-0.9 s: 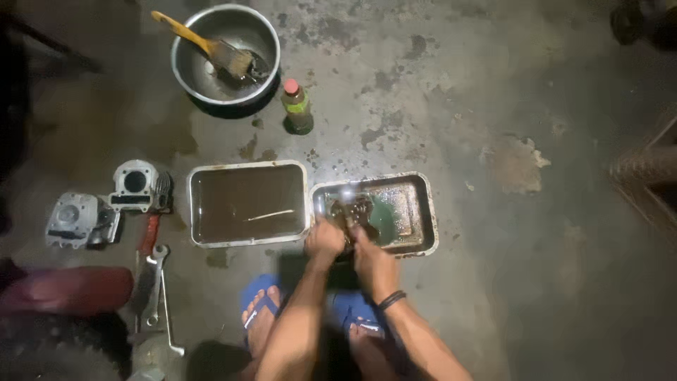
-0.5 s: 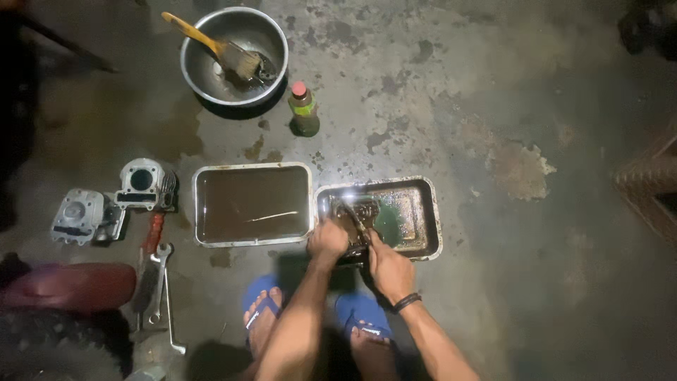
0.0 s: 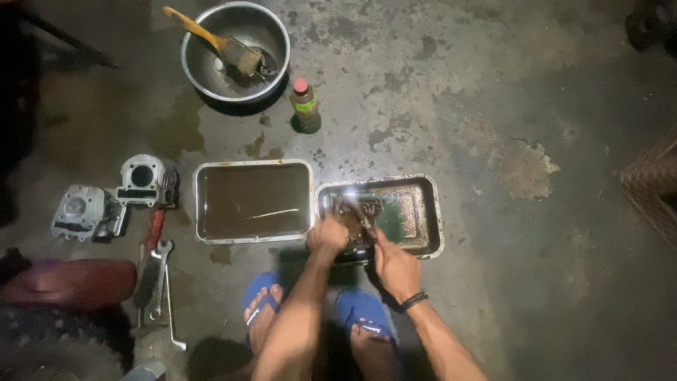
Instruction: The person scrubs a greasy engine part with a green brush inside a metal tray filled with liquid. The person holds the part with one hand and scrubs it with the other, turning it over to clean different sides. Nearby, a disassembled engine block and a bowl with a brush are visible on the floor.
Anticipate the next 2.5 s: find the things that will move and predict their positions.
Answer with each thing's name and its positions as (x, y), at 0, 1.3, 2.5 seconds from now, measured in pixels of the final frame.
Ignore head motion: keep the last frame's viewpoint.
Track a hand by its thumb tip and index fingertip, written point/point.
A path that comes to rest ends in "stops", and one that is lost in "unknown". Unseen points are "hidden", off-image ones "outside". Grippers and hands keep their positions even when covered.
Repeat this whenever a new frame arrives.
small scrub brush: (363, 220) (396, 230) (397, 238)
left hand: (338, 229)/(329, 223) (337, 198)/(345, 195) (366, 248)/(362, 242)
right hand: (379, 249)/(376, 234) (411, 260)/(414, 244) (410, 262)/(410, 249)

